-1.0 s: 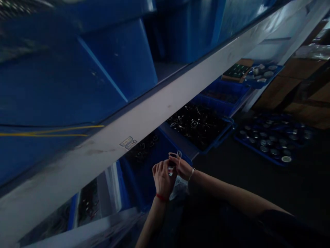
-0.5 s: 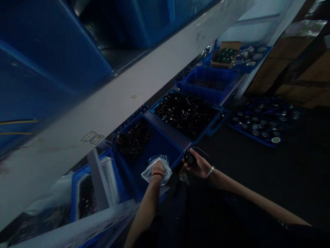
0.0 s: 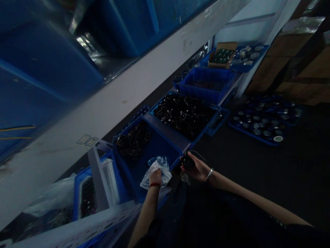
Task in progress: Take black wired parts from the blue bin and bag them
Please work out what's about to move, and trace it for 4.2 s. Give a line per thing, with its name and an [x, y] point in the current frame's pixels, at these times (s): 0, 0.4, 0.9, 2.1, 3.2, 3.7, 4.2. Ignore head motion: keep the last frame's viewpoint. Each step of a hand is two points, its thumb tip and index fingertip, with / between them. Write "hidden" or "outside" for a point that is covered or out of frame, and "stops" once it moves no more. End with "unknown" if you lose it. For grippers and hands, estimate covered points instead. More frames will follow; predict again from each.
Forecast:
black wired part: [188, 162] [181, 171] [184, 172] [170, 159] [192, 171] [189, 172] hidden
black wired part: hidden hidden hidden [136, 166] [180, 163] [176, 164] [173, 172]
right hand: [188, 154]/[182, 159] [179, 159]/[175, 166] [180, 161]/[178, 168] [163, 151]/[162, 155] [185, 156]/[181, 164] [181, 158]/[178, 168] unknown

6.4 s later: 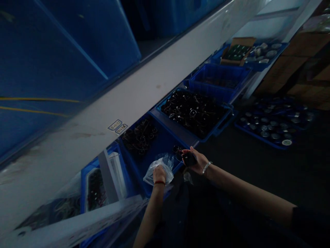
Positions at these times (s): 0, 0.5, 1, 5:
black wired part: [189, 159] [200, 164] [192, 171] [190, 170]
right hand: [190, 148]/[184, 152] [197, 152]/[192, 156] [188, 158]/[185, 164] [188, 161]/[185, 166]

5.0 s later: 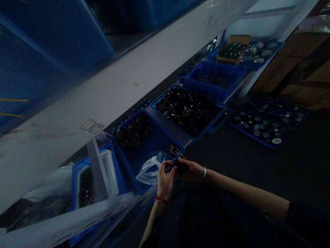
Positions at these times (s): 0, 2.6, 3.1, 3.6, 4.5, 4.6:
black wired part: hidden [177, 160] [184, 163] [185, 162] [185, 170] [186, 169]
right hand: [178, 159]/[175, 164] [180, 151]/[174, 156] [183, 153]/[177, 159] [183, 153]/[178, 159] [180, 160]/[175, 167] [180, 159]/[176, 167]

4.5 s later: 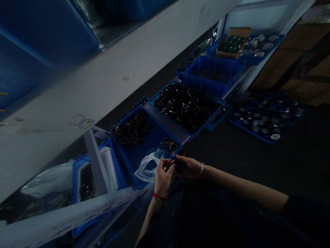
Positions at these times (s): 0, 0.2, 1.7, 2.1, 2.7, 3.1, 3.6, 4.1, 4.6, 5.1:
clear plastic bag: [150, 165] [150, 165] [132, 160] [125, 160] [125, 160] [125, 160] [139, 168] [139, 170] [137, 173] [137, 173]
black wired part: [179, 165] [180, 164] [158, 152] [158, 150] stops
black wired part: hidden hidden hidden hidden [142, 141] [150, 152] [169, 166] [174, 159] [173, 163] [175, 166]
left hand: [174, 164]/[172, 162] [174, 162]/[172, 159] [141, 166]/[139, 167] unknown
right hand: [177, 155]/[172, 163] [177, 155]/[173, 163] [160, 158]/[157, 152] [161, 159]/[159, 156] [166, 159]/[163, 156] [157, 152]/[155, 151] [168, 157]/[164, 161] [175, 151]/[170, 154] [173, 157]/[167, 157] [175, 159]/[170, 160]

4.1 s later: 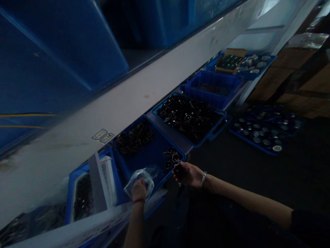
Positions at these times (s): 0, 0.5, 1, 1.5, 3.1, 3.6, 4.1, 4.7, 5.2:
black wired part: [180, 172] [178, 176] [181, 179] [179, 181] hidden hidden hidden hidden hidden
black wired part: hidden hidden hidden hidden hidden hidden [149, 143] [174, 169] [216, 195]
black wired part: hidden hidden hidden hidden hidden hidden [155, 145] [176, 159] [184, 175]
left hand: [141, 182]/[143, 181] [170, 177]/[170, 177] [177, 178]/[173, 174] [178, 178]/[177, 171] unknown
right hand: [181, 163]/[176, 167] [178, 169]/[172, 170] [180, 172]/[175, 172] [177, 173]/[174, 177] unknown

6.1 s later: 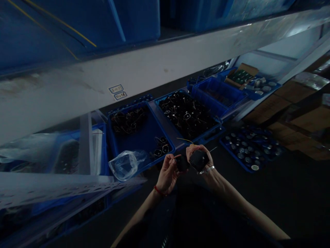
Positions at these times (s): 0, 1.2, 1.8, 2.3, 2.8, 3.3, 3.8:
black wired part: [199, 159] [200, 177] [188, 179] [184, 179] [183, 175] [176, 175] [175, 177]
black wired part: [181, 163] [178, 167] [175, 168] [173, 168] [177, 155] [170, 155] [171, 157]
left hand: [175, 160]/[174, 160] [177, 162]/[177, 158] [174, 162]/[177, 158] [136, 157]/[135, 160] [135, 161]/[133, 162] [167, 167]/[167, 168] [174, 169]/[172, 166]
right hand: [197, 147]/[201, 148] [191, 157]/[196, 161] [180, 161]/[180, 171] [176, 161]/[176, 170] [182, 155]/[177, 161] [175, 152]/[170, 159] [175, 153]/[171, 159]

